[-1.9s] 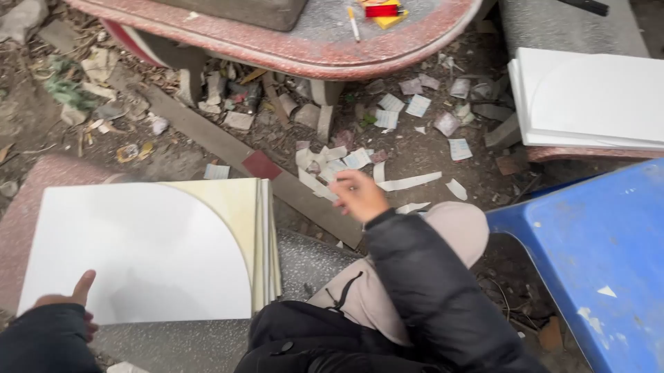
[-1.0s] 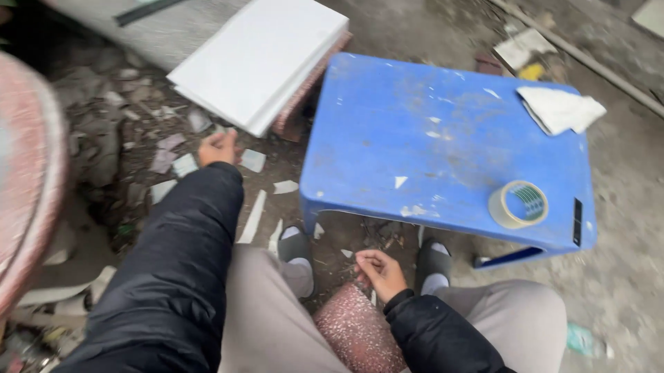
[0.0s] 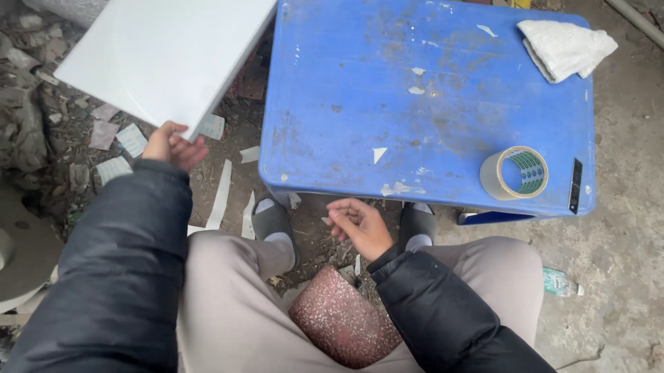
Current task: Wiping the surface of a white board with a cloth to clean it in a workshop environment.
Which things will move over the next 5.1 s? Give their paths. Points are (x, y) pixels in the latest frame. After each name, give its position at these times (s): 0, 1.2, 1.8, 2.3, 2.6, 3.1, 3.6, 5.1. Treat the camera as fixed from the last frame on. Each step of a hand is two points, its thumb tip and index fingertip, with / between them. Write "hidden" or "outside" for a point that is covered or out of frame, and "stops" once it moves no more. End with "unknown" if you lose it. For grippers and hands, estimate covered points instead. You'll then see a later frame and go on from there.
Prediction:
white board with curved groove: (171, 50) (73, 157) (351, 165) (359, 171) stops
white cloth: (564, 49) (564, 49) (564, 49) (564, 49) (564, 49) (551, 40) hidden (410, 141)
left hand: (189, 123)/(187, 135) (101, 245)/(80, 197) (204, 177)/(215, 176) (235, 163)/(239, 157) (192, 208)/(202, 194) (192, 200)/(187, 186) outside unknown
right hand: (333, 212)/(330, 209) (334, 141)/(304, 123) (411, 198)/(410, 177) (413, 201)/(393, 216) (430, 201)/(432, 151) (535, 53)/(580, 15) unknown

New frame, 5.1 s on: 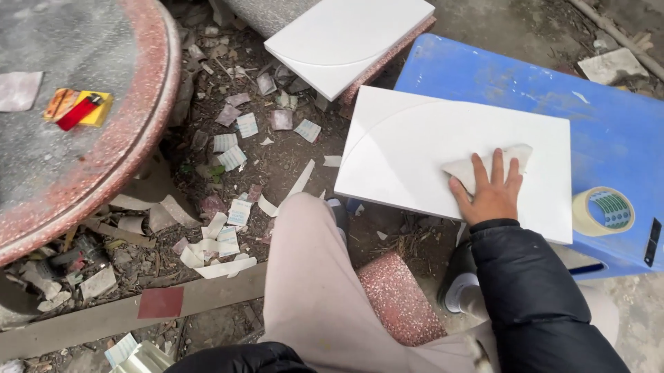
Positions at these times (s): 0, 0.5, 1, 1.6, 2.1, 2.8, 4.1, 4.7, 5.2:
white board with curved groove: (456, 161) (456, 161) (456, 161) (443, 163) (447, 162) (445, 155) (447, 160) stops
white cloth: (488, 167) (465, 182) (478, 180) (488, 155) (520, 158) (498, 152) (382, 181) (428, 170) (436, 190)
right hand: (451, 178)/(475, 156) (441, 203)/(450, 172) (469, 198)/(468, 173) (455, 164)/(481, 142) (487, 165)/(515, 146) (476, 172)/(497, 156) (391, 206)/(387, 170) (447, 198)/(441, 162) (442, 218)/(445, 180)

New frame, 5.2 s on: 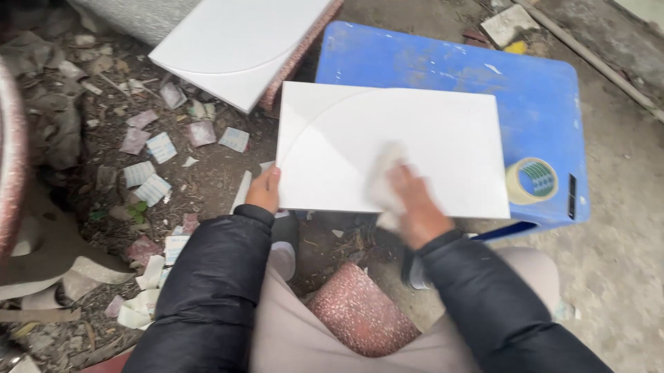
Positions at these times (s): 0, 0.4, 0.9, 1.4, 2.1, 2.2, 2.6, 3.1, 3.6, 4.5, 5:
white board with curved groove: (391, 149) (386, 153) (386, 153) (386, 153) (386, 153) (386, 153) (381, 146) (445, 156) (442, 139) (359, 152) (371, 150)
white cloth: (386, 184) (448, 182) (344, 228) (416, 283) (423, 249) (412, 246) (459, 244) (493, 193) (534, 95) (488, 162) (356, 201)
roll of clear tape with green core: (531, 181) (531, 181) (523, 177) (557, 132) stops
left hand: (276, 168)/(276, 165) (342, 182)/(318, 148) (346, 215)/(335, 192) (411, 261)/(420, 241) (371, 204)/(371, 213) (346, 208)/(350, 227) (313, 178)/(310, 181) (361, 192)/(356, 191) (373, 225)/(377, 180) (289, 187)/(291, 202) (289, 195)/(299, 210)
right hand: (397, 208)/(392, 171) (446, 158)/(447, 163) (523, 195)/(527, 187) (467, 241)/(417, 200) (435, 246)/(426, 221) (428, 247)/(427, 226) (484, 232)/(472, 234) (552, 164)/(520, 171) (503, 98)/(533, 100) (533, 162)/(520, 139) (378, 246)/(357, 214)

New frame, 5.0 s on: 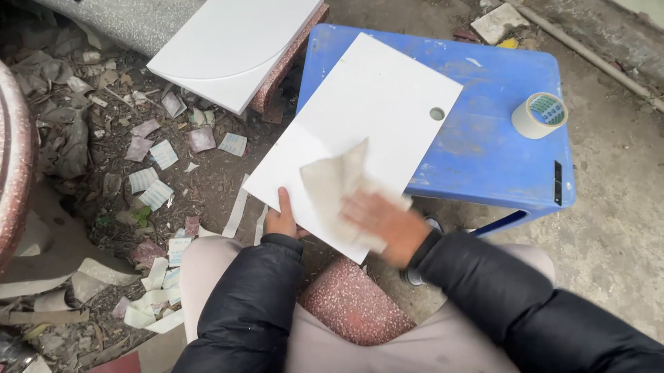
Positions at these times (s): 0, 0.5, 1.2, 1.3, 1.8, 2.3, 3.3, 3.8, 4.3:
white cloth: (342, 192) (409, 105) (312, 102) (341, 81) (265, 164) (306, 99) (321, 98) (281, 158) (299, 124)
left hand: (278, 188)/(290, 205) (245, 188)/(276, 194) (219, 187)/(259, 189) (219, 186)/(262, 187) (215, 187)/(261, 190) (215, 187)/(260, 189) (215, 185)/(257, 186) (207, 184)/(251, 189) (211, 180)/(255, 184)
right hand: (366, 235)/(344, 204) (388, 158)/(387, 133) (321, 139)/(320, 117) (321, 135)/(316, 111) (279, 189)/(267, 162) (322, 139)/(319, 118) (304, 156)/(303, 129) (290, 197)/(282, 173) (304, 168)/(294, 146)

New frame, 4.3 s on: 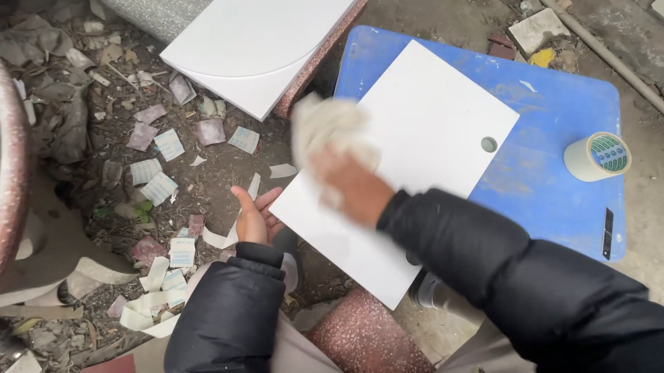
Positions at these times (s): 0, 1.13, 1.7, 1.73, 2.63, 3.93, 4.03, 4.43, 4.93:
white cloth: (330, 133) (353, 89) (434, 52) (438, 66) (454, 50) (478, 75) (395, 71) (353, 237) (331, 159)
left hand: (232, 192)/(278, 195) (267, 174)/(288, 178) (262, 171)/(286, 175) (262, 171)/(285, 175) (253, 176)/(287, 176) (256, 177)/(271, 169) (249, 180)/(269, 167) (220, 199)/(255, 186) (289, 201)/(312, 183)
right hand: (331, 181)/(322, 155) (388, 111)/(379, 89) (394, 106)/(397, 82) (381, 119)/(382, 93) (406, 81)/(417, 58) (422, 105)/(432, 79) (369, 123)/(371, 94) (406, 272)/(385, 246) (354, 206)/(341, 186)

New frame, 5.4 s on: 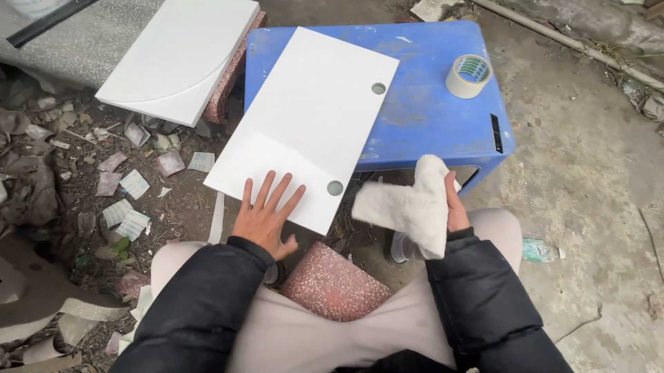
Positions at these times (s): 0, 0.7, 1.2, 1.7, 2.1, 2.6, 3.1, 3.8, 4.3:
white board with curved groove: (304, 126) (325, 88) (296, 94) (310, 138) (318, 146) (333, 135) (338, 142) (339, 142) (345, 140)
white cloth: (410, 205) (408, 195) (412, 190) (419, 195) (405, 199) (384, 121) (378, 131) (298, 180) (283, 154)
left hand: (288, 229)/(305, 186) (300, 126)/(306, 106) (201, 130)/(207, 147) (225, 165)/(231, 181) (233, 160)/(237, 189) (249, 186)/(244, 186) (253, 192)/(253, 188) (257, 195)/(265, 206) (259, 197)/(256, 202)
right hand: (449, 175)/(416, 170) (415, 170)/(406, 174) (427, 166)/(415, 167) (435, 174)/(423, 176) (424, 184)/(431, 194) (352, 150)/(371, 125) (359, 162)/(370, 133) (327, 215)/(292, 186) (302, 171)/(283, 150)

